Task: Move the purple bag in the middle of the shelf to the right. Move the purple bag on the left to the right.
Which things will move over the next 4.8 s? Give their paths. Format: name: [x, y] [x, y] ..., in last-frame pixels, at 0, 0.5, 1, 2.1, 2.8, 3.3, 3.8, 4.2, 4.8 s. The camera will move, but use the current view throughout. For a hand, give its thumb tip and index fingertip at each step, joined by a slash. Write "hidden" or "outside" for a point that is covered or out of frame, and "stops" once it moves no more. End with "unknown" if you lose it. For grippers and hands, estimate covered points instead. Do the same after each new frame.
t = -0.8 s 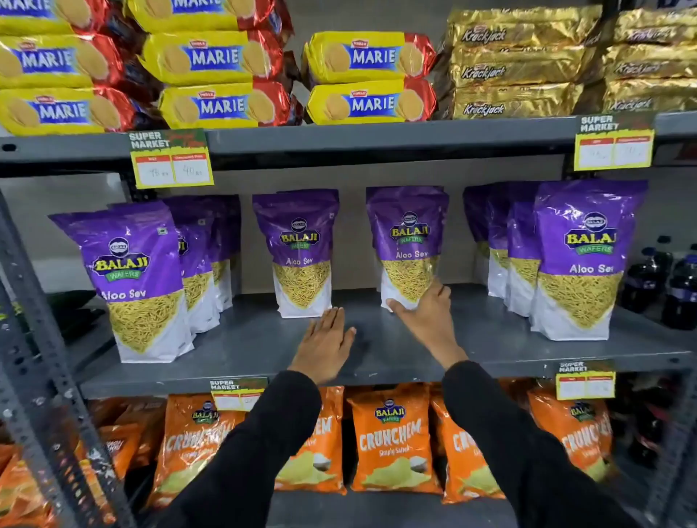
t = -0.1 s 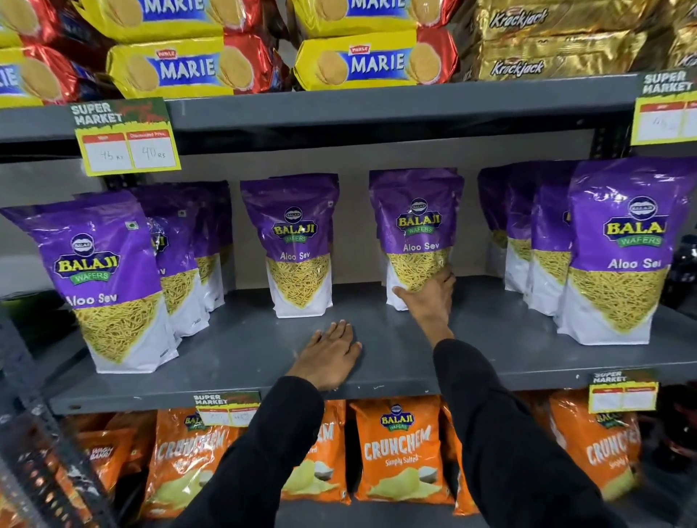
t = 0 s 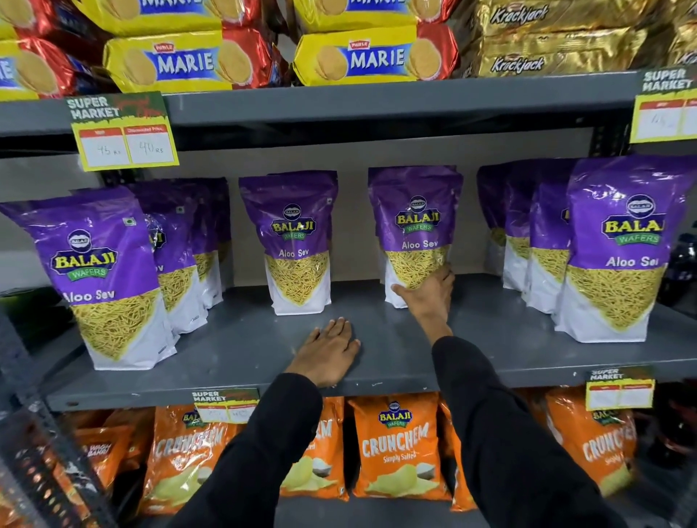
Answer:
purple Balaji Aloo Sev bag: [416, 237] [421, 244] [436, 257] stops
purple Balaji Aloo Sev bag: [294, 245] [294, 245] [294, 245] [294, 245] [290, 245] [296, 244] [293, 250] [285, 265] [276, 279]
left hand: [354, 340]/[346, 319] [355, 340]/[348, 320] [351, 342]/[348, 321] [351, 337]/[343, 316] [232, 334]/[232, 320] [234, 339]/[236, 320] [236, 340]/[237, 321] [237, 340]/[237, 322] [236, 346]/[236, 335]
right hand: [393, 290]/[449, 270] [393, 302]/[455, 279] [404, 325]/[482, 298] [409, 329]/[481, 302] [262, 295]/[319, 270] [264, 294]/[327, 274] [260, 304]/[316, 284] [248, 327]/[318, 299] [239, 351]/[316, 316]

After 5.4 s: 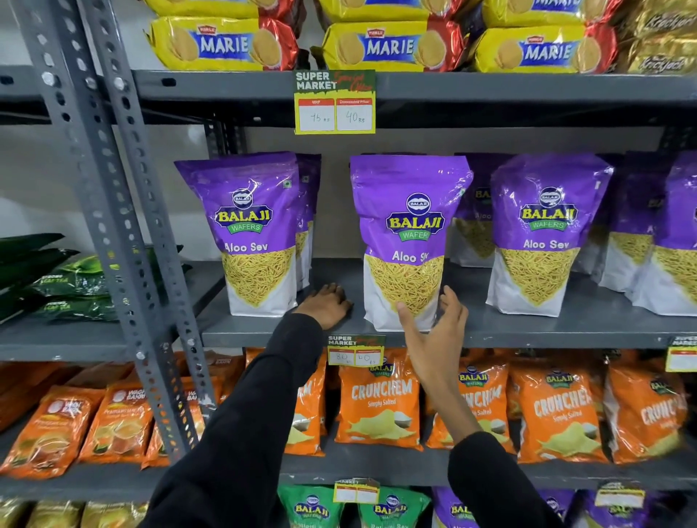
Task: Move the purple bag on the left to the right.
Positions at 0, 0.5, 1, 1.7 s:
right hand: [398, 305]/[445, 287] [370, 303]/[435, 276] [368, 292]/[425, 271] [365, 290]/[422, 268]

